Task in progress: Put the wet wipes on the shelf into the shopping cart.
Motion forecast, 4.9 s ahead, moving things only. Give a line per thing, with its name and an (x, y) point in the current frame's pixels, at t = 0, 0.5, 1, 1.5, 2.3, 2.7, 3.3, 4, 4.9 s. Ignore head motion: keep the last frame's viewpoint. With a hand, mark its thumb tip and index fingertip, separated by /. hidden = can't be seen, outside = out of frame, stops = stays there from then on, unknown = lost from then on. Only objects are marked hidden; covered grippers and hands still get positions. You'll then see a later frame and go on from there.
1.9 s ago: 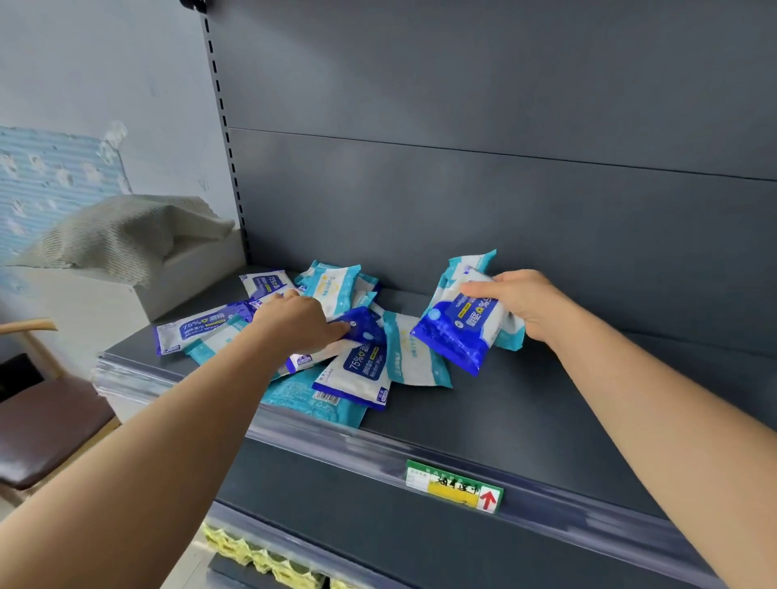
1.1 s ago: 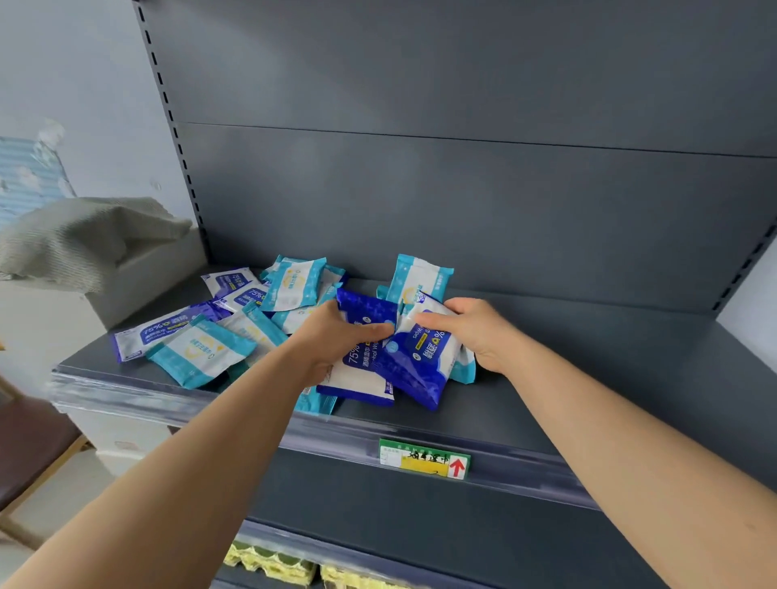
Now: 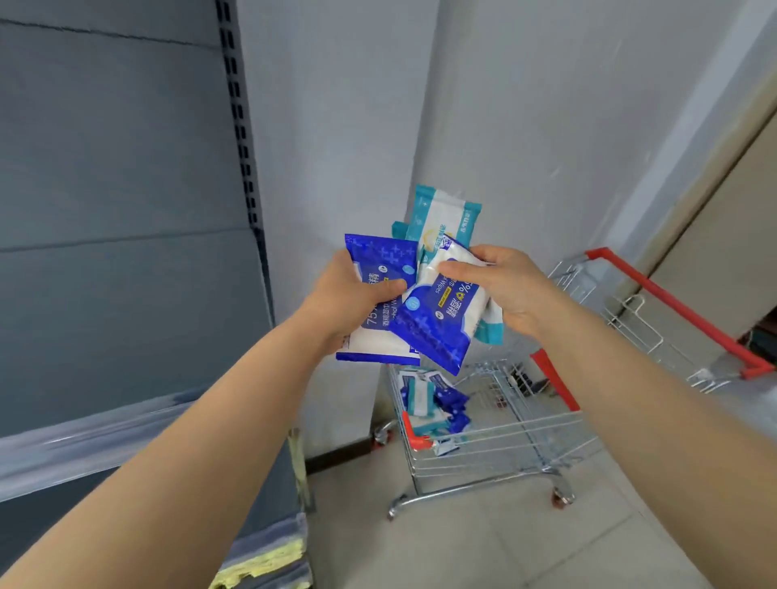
bunch of blue and teal wipe packs: (444, 291) (483, 325) (456, 372) (445, 392) (460, 380) (460, 380) hidden hidden hidden
blue alcohol wipe pack: (380, 299) (443, 335) (428, 386) (422, 404) (427, 408) (427, 408) hidden hidden hidden
left hand: (411, 277)/(381, 263) (461, 320)/(444, 313) (430, 375)/(425, 370) (415, 396)/(411, 392) (422, 373)/(415, 377) (395, 270)/(379, 273) outside outside outside
right hand: (438, 266)/(445, 261) (475, 317)/(478, 314) (453, 372)/(450, 367) (434, 389)/(435, 385) (440, 368)/(437, 367) (406, 269)/(393, 260) outside outside outside

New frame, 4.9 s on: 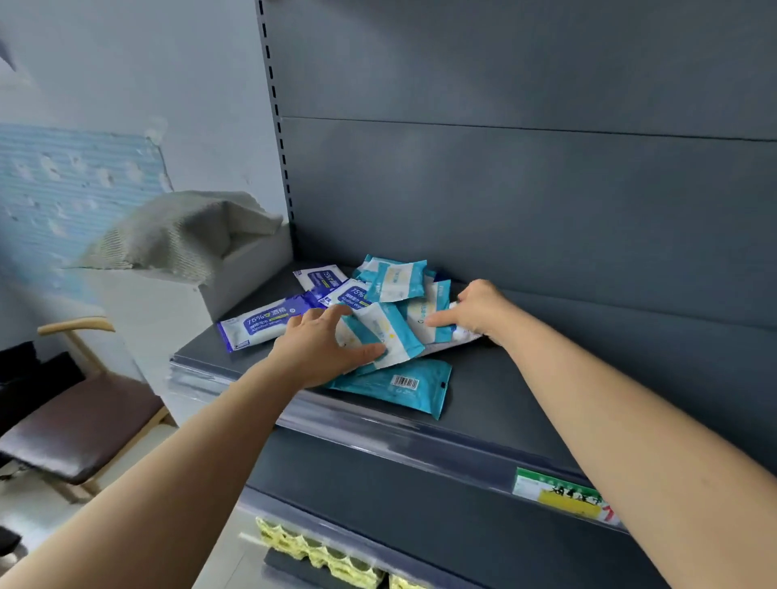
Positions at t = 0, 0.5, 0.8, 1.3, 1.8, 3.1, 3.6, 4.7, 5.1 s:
bunch of teal wipe packs: (370, 336) (385, 359) (388, 364) (409, 368) (417, 305) (377, 257) (758, 335) outside outside
blue alcohol wipe pack: (452, 338) (503, 352) (511, 381) (511, 392) (510, 328) (452, 304) outside outside outside
teal wipe pack with barcode: (401, 385) (401, 385) (401, 385) (434, 412) (435, 362) (402, 325) (739, 439) outside outside
left hand: (385, 349)/(352, 313) (404, 373)/(358, 326) (413, 375)/(373, 347) (430, 366)/(396, 353) (428, 300)/(406, 290) (398, 266)/(389, 241) (748, 331)/(707, 287) outside outside
right hand: (423, 322)/(456, 302) (506, 323)/(509, 320) (504, 361)/(512, 355) (495, 371)/(497, 361) (485, 301)/(495, 287) (445, 258)/(460, 259) outside outside outside

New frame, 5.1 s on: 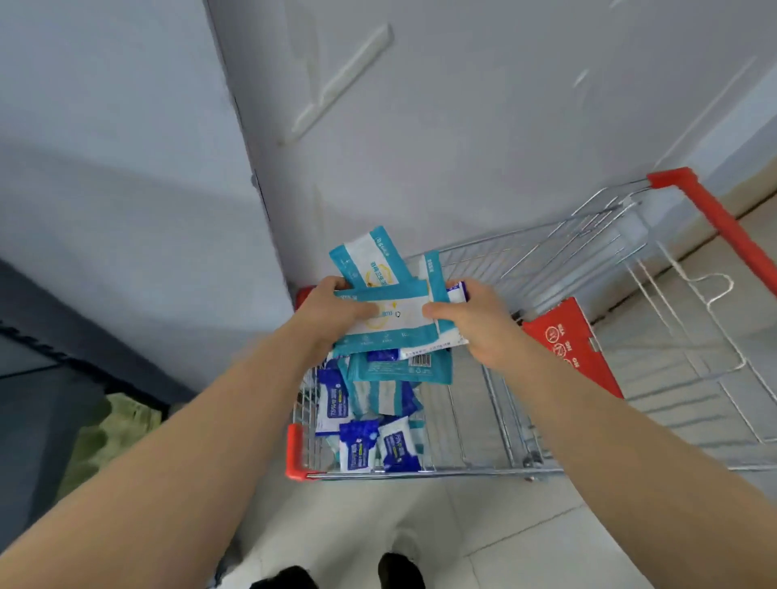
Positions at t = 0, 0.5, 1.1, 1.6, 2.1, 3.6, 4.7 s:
bunch of teal wipe packs: (386, 310) (367, 351) (367, 353) (375, 358) stops
blue alcohol wipe pack: (439, 336) (398, 368) (385, 374) hidden hidden hidden hidden
teal wipe pack with barcode: (403, 367) (379, 399) stops
left hand: (382, 309)/(361, 287) (360, 360)/(343, 339) (345, 355)/(335, 341) (263, 310)/(244, 286) unknown
right hand: (418, 317)/(429, 298) (388, 357)/(393, 345) (385, 352)/(384, 336) (299, 296)/(283, 269) unknown

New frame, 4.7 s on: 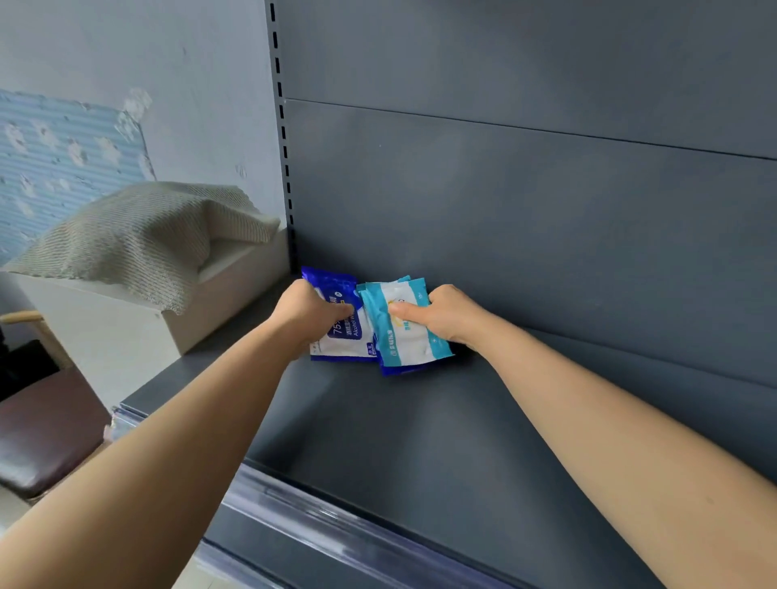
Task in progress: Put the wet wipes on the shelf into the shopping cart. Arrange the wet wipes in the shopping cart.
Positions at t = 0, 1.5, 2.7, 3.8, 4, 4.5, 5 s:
bunch of blue alcohol wipe packs: (339, 318) hidden outside outside stops
teal and white wipe pack: (406, 323) hidden outside outside stops

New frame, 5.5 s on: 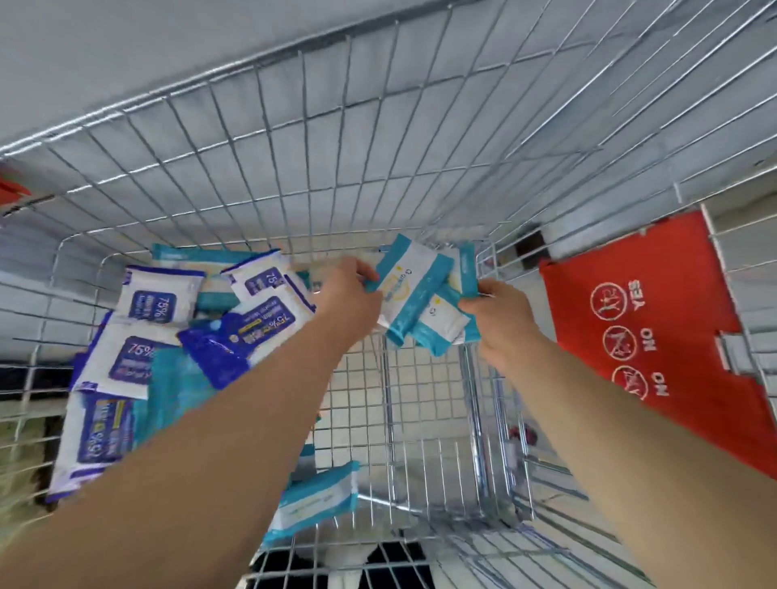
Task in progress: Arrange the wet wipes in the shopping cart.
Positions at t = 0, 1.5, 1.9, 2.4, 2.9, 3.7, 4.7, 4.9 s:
bunch of teal wipe packs: (420, 291) (424, 312) stops
blue alcohol wipe pack: (249, 332) (338, 315) (439, 422) (463, 479) stops
teal wipe pack with barcode: (176, 389) (176, 389) (176, 389) (176, 389) (176, 389) (200, 398) (346, 303) (393, 282)
teal and white wipe pack: (313, 502) (313, 502) (313, 502) (313, 502) (313, 502) (275, 487) (445, 295) (466, 278)
blue alcohol wipe pack: (261, 277) (225, 307) (357, 364) (424, 430) (412, 422) stops
left hand: (372, 294)/(377, 277) (242, 331)/(204, 294) (362, 372)/(354, 347) (414, 419)/(416, 403) (288, 372)/(292, 357) (179, 410)/(166, 402) (333, 307)/(321, 292) (374, 294)/(371, 285)
right hand: (456, 309)/(454, 288) (368, 321)/(373, 323) (470, 409)/(464, 400) (483, 425)/(475, 414) (360, 400)/(360, 380) (292, 490)/(290, 476) (463, 302)/(470, 305) (477, 291)/(474, 294)

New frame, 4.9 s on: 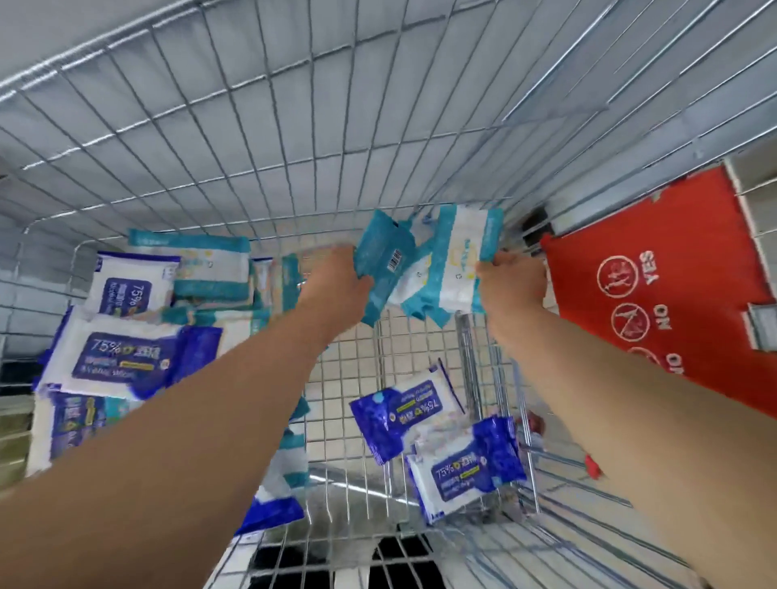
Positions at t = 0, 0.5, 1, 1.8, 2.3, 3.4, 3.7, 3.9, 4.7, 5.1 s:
blue alcohol wipe pack: (128, 357) (128, 357) (128, 357) (96, 463) (124, 471) (395, 442) (377, 450) stops
blue alcohol wipe pack: (270, 504) (270, 504) (270, 504) (235, 486) (242, 495) (472, 477) (463, 475) stops
teal and white wipe pack: hidden hidden hidden (144, 363) (144, 363) (144, 363) (144, 363) (144, 363) (123, 364) (150, 442)
teal and white wipe pack: (233, 330) (233, 330) (233, 330) (233, 330) (233, 330) (233, 330) (233, 330) (235, 341) (246, 384) (255, 481)
left hand: (363, 275)/(360, 267) (385, 282)/(382, 265) (195, 337)/(191, 299) (104, 498)/(102, 449) (114, 499)/(121, 445) (392, 463)/(375, 395) (374, 391)/(362, 356) (286, 356)/(280, 332) (119, 383)/(96, 358) (140, 434)/(142, 401)
right hand: (474, 271)/(471, 274) (475, 272)/(468, 265) (290, 308)/(290, 275) (237, 464)/(233, 426) (267, 470)/(265, 458) (476, 452)/(462, 396) (447, 377)/(445, 349) (379, 348)/(378, 317) (249, 389)/(273, 356) (271, 464)/(278, 458)

